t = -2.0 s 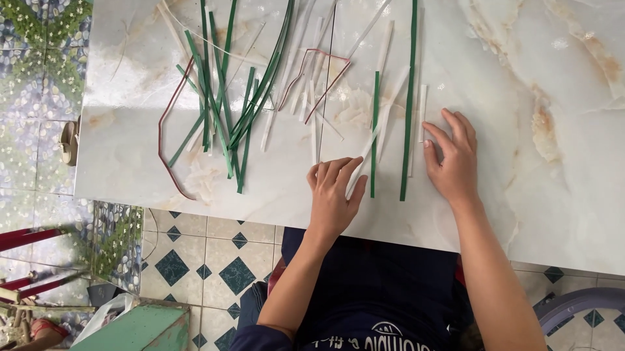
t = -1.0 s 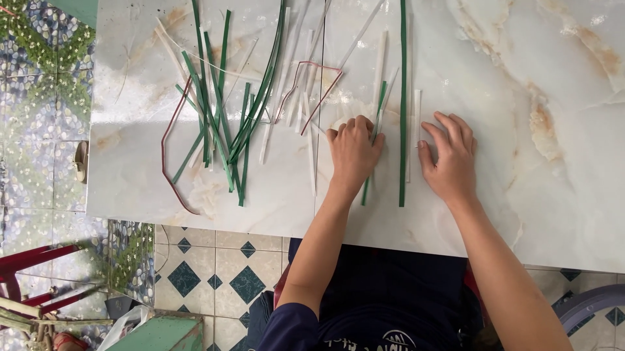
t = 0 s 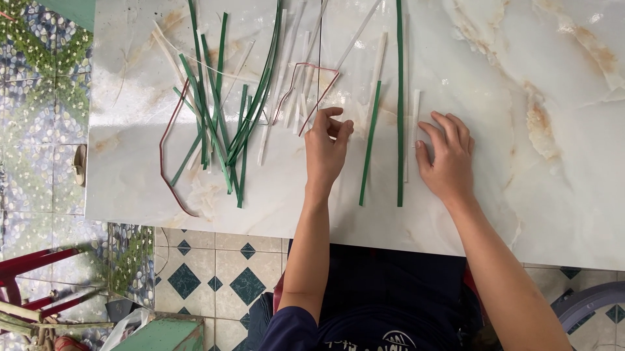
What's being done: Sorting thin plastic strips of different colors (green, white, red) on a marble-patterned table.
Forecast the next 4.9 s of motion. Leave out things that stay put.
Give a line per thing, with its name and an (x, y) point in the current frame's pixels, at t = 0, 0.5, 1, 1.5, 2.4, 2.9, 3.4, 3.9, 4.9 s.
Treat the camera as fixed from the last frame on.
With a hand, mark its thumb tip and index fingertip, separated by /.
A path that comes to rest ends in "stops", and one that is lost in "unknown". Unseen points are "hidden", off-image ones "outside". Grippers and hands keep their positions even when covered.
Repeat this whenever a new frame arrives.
left hand: (347, 124)/(341, 113) (342, 126)/(338, 113) (340, 126)/(341, 115) (347, 131)/(339, 107) (340, 135)/(335, 107) (343, 145)/(340, 118) (371, 156)/(375, 138) (369, 167)/(379, 147) (370, 166)/(365, 138)
right hand: (420, 142)/(420, 127) (419, 143)/(421, 127) (420, 143)/(421, 127) (420, 142)/(421, 127) (419, 143)/(420, 124) (418, 142)/(420, 122) (420, 141)/(421, 120) (409, 147)/(413, 127) (407, 146)/(421, 121)

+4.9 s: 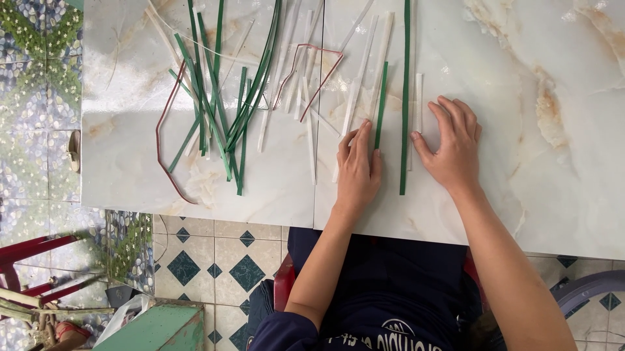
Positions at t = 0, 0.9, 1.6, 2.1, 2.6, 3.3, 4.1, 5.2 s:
right hand: (413, 133)/(429, 107) (413, 134)/(429, 109) (425, 130)/(422, 114) (427, 130)/(418, 117) (416, 133)/(418, 117) (414, 135)/(419, 117) (419, 134)/(418, 118) (420, 134)/(417, 123)

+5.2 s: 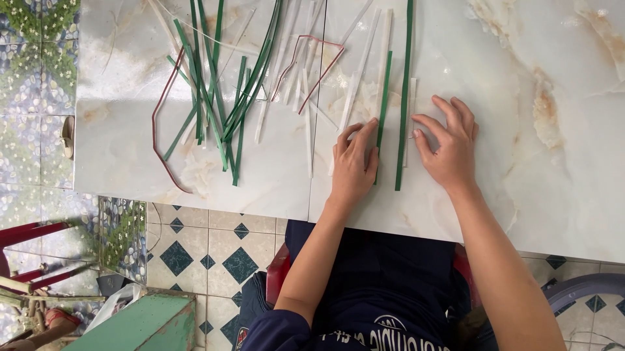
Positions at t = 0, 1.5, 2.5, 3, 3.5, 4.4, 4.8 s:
white plastic strip: (308, 126) (308, 126) (308, 126) (298, 124) (320, 161) (493, 181) (513, 193)
left hand: (372, 151)/(374, 123) (305, 108)/(299, 97) (286, 120)/(268, 111) (300, 141)/(298, 143) (336, 171)/(339, 172) (414, 219)/(410, 222) (420, 222)/(417, 225)
right hand: (417, 131)/(414, 120) (429, 125)/(434, 107) (430, 130)/(436, 110) (428, 130)/(436, 112) (457, 155)/(443, 144) (505, 182)/(462, 200) (541, 195)/(482, 209)

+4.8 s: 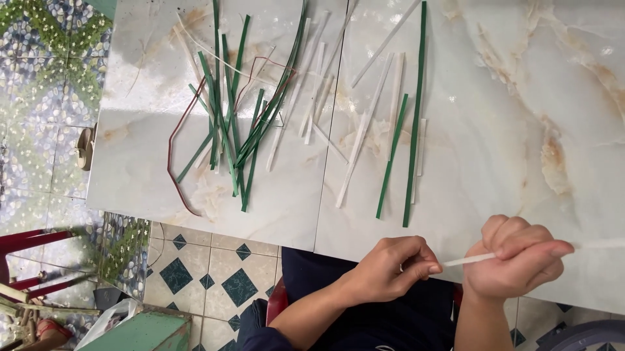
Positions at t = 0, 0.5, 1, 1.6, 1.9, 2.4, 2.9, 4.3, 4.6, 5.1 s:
white plastic strip: (537, 251) (544, 265) (539, 256) (509, 238) (505, 234) (485, 242) (449, 227) (440, 225) (437, 209) (413, 225)
left hand: (435, 266)/(431, 268) (442, 272)/(438, 271) (438, 262)/(432, 263) (415, 252)/(412, 255) (409, 253)/(407, 257) (398, 248)/(396, 252) (370, 216)/(372, 221) (376, 221)/(374, 229) (373, 218)/(372, 225) (352, 215)/(343, 222)
right hand: (562, 250)/(499, 257) (556, 263)/(498, 264) (538, 250)/(509, 250) (514, 223)/(465, 224) (524, 218)/(477, 222) (542, 216)/(500, 227) (507, 214)/(502, 212) (397, 266)/(398, 265) (425, 253)/(420, 256) (480, 232)/(483, 233)

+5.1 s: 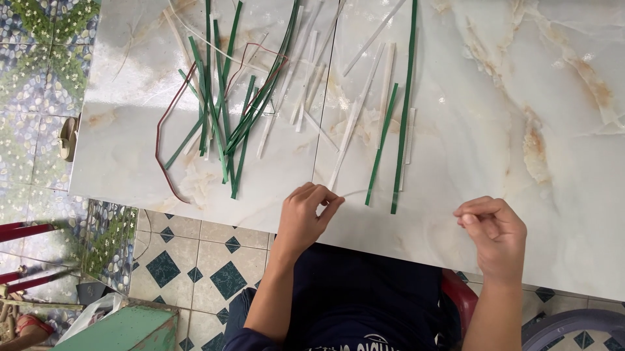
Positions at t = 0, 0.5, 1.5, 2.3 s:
white plastic strip: (400, 198) (415, 257) (465, 263) (401, 249)
left hand: (342, 199)/(334, 206) (381, 271)/(382, 272) (386, 288)/(390, 287) (362, 287)/(362, 290)
right hand: (465, 216)/(468, 216) (435, 211)/(431, 212) (432, 222)/(432, 222) (455, 226)/(445, 221)

